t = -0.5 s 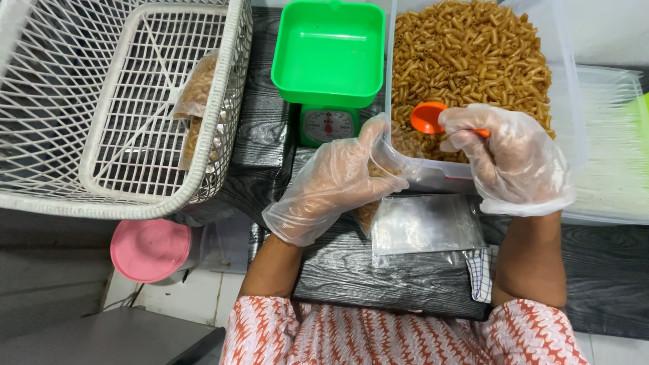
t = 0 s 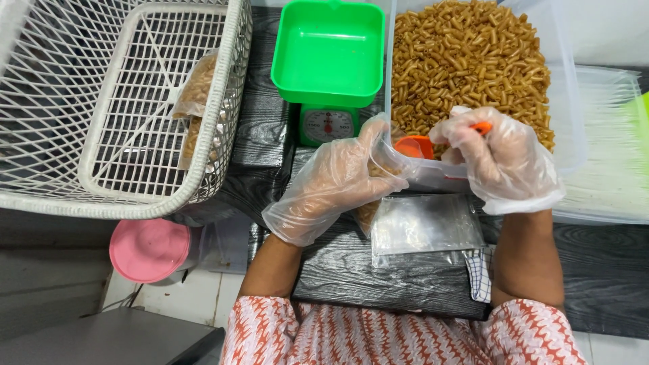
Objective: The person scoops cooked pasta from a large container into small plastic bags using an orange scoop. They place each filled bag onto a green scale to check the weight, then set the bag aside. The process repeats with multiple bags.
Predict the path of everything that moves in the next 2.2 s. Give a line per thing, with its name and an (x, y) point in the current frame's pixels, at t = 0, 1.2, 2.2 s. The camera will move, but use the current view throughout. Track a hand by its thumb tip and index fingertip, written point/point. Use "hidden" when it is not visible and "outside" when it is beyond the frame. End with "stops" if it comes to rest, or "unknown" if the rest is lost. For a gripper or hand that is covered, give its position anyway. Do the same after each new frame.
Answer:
orange plastic scoop: (434, 142) (442, 133) (467, 132)
right hand: (459, 126)/(445, 134) (480, 100)/(476, 111) (567, 150)/(553, 139)

